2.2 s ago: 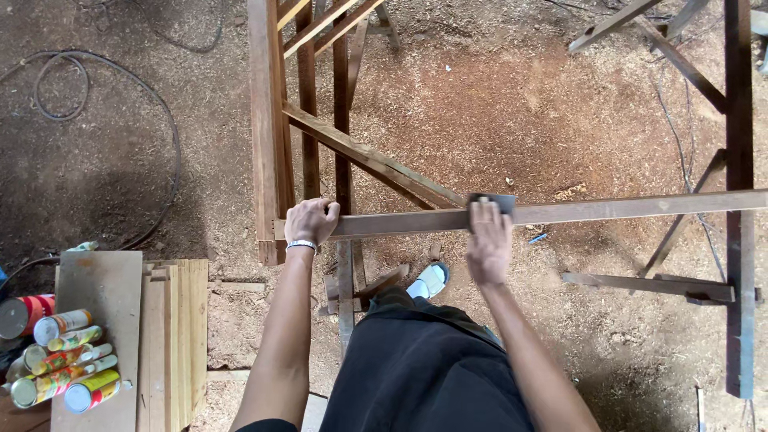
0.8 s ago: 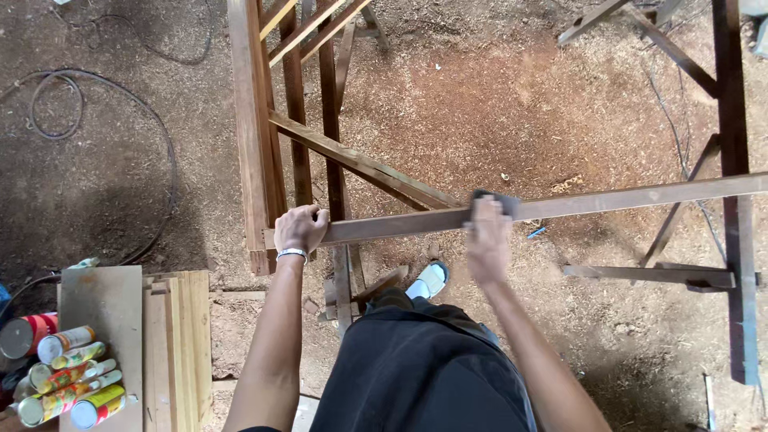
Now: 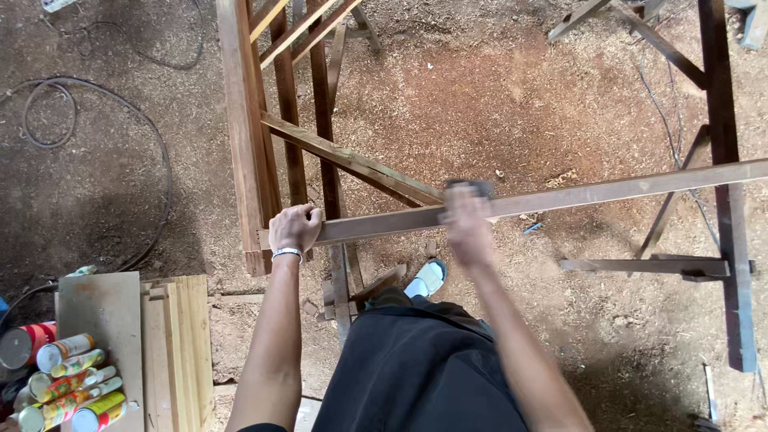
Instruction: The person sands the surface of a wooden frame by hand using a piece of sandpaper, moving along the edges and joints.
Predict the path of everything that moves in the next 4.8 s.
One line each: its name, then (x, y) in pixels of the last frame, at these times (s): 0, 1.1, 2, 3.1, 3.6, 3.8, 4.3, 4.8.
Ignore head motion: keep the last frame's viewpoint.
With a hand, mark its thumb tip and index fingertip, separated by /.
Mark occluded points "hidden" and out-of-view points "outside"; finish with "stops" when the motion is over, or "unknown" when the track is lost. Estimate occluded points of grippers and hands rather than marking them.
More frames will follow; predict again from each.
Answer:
dark gray sandpaper: (468, 193) (463, 196) (475, 200) (458, 201) (434, 206) (503, 193) (472, 197) (475, 200)
right hand: (456, 208)/(456, 194) (455, 205)/(443, 204) (471, 198)/(472, 215) (462, 200)/(458, 204) (441, 213)/(433, 209) (495, 196)/(485, 192) (465, 201)/(456, 202) (479, 203)/(469, 206)

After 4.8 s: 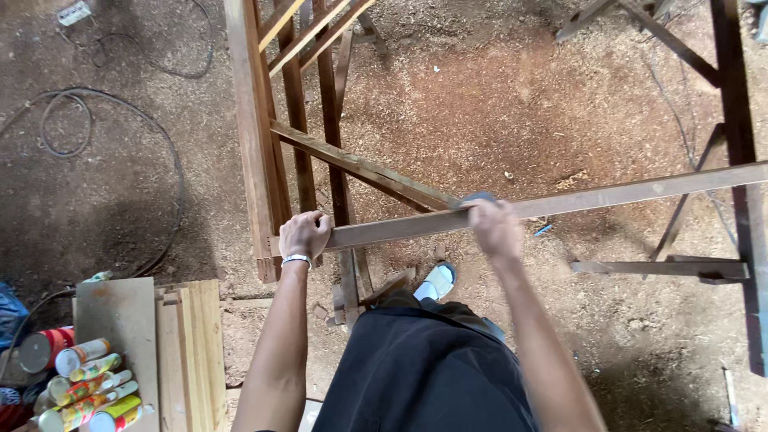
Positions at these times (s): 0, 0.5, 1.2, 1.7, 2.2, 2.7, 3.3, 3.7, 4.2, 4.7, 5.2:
dark gray sandpaper: (476, 203) (440, 205) (476, 203) (420, 210) (438, 209) (458, 209) (482, 195) (480, 193) (474, 196) (497, 193) (496, 190)
right hand: (481, 205)/(471, 208) (447, 210)/(437, 213) (467, 215)/(457, 208) (422, 214)/(419, 208) (430, 217)/(435, 217) (454, 206)/(452, 205) (480, 206)/(474, 203) (477, 202)/(472, 198) (469, 202)/(464, 200) (494, 202)/(484, 200) (488, 194)/(481, 192)

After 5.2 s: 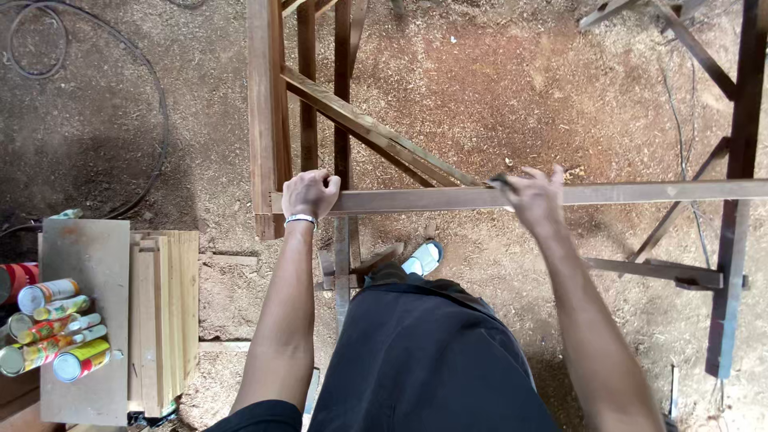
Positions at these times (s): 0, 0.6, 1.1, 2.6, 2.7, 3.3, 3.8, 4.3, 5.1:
dark gray sandpaper: (504, 184) (469, 208) (459, 208) (469, 200) (479, 197) (407, 201) (357, 183) (438, 172) (386, 163)
left hand: (332, 177)/(328, 186) (327, 175)/(326, 182) (357, 192)/(354, 180) (464, 225)/(478, 196) (472, 217)/(490, 191) (409, 215)/(417, 187) (377, 190)/(363, 172) (438, 187)/(438, 163) (401, 170)/(395, 154)
right hand: (496, 186)/(489, 183) (457, 230)/(456, 204) (445, 228)/(444, 204) (516, 313)/(529, 292) (531, 328)/(544, 311) (540, 263)/(540, 244) (538, 253)/(535, 238) (563, 255)/(558, 248) (575, 241)/(570, 234)

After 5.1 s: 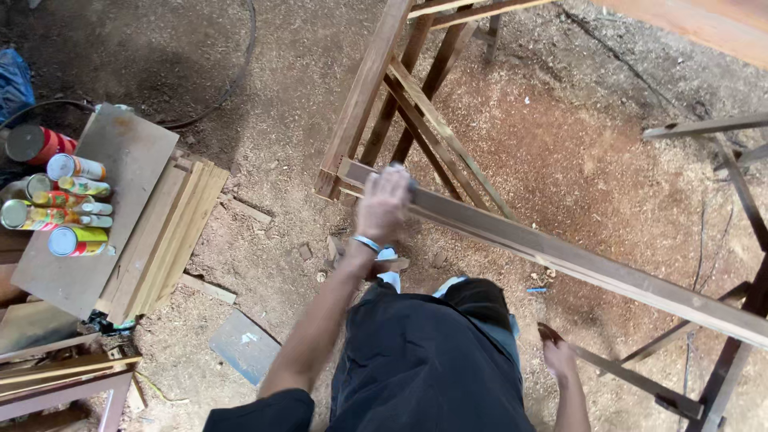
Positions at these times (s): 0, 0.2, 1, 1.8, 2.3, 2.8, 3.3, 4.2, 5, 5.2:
dark gray sandpaper: (395, 182) (365, 166) (417, 198) (329, 159) (332, 172) (332, 96) (329, 124) (408, 184) (443, 205) (400, 187)
left hand: (406, 194)/(406, 179) (390, 170)/(382, 155) (415, 213)/(423, 190) (348, 175)/(340, 151) (350, 184)/(343, 159) (350, 117)/(345, 91) (340, 143)/(344, 121) (410, 199)/(410, 176) (444, 223)/(450, 200) (393, 203)/(404, 182)
right hand: (541, 331)/(539, 323) (522, 345)/(512, 336) (476, 318)/(471, 311) (499, 312)/(491, 308) (499, 310)/(491, 304) (487, 363)/(479, 354) (470, 361)/(465, 350) (503, 304)/(495, 298) (500, 321)/(491, 317) (497, 328)/(490, 321)

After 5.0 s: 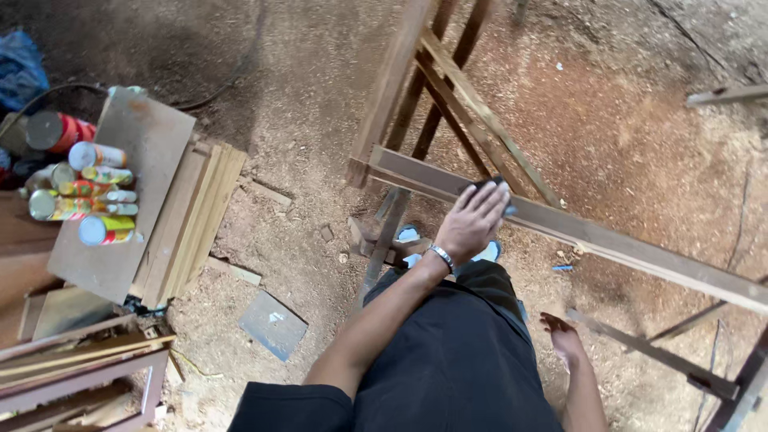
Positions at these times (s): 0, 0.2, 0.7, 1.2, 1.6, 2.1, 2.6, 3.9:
dark gray sandpaper: (493, 196) (444, 177) (491, 201) (418, 170) (413, 172) (412, 164) (413, 152) (446, 171)
left hand: (495, 214)/(501, 190) (437, 195)/(449, 172) (484, 219)/(494, 191) (431, 193)/(433, 166) (428, 192)/(426, 164) (428, 185)/(427, 156) (429, 172)/(427, 142) (458, 202)/(466, 177)
right hand: (546, 310)/(535, 305) (544, 317)/(535, 309) (550, 325)/(546, 315) (511, 250)/(570, 228) (504, 255)/(562, 225) (494, 253)/(557, 217) (499, 251)/(556, 206) (524, 389)/(545, 390)

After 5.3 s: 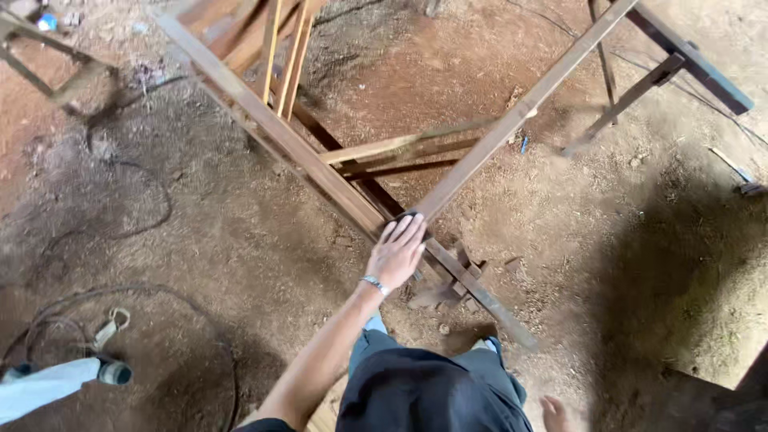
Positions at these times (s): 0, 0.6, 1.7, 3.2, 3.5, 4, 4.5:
dark gray sandpaper: (409, 227) (382, 239) (282, 335) (288, 291) (292, 298) (290, 321) (331, 344)
left hand: (427, 245)/(427, 223) (396, 262)/(400, 238) (289, 359)/(303, 337) (259, 286)/(266, 259) (260, 280)/(266, 254) (254, 301)/(257, 275) (276, 344)/(281, 314)
right hand: (533, 372)/(537, 366) (487, 419)/(491, 415) (380, 425)/(385, 422) (268, 308)/(289, 285) (286, 323)/(287, 292) (277, 331)/(292, 307) (311, 352)/(329, 336)

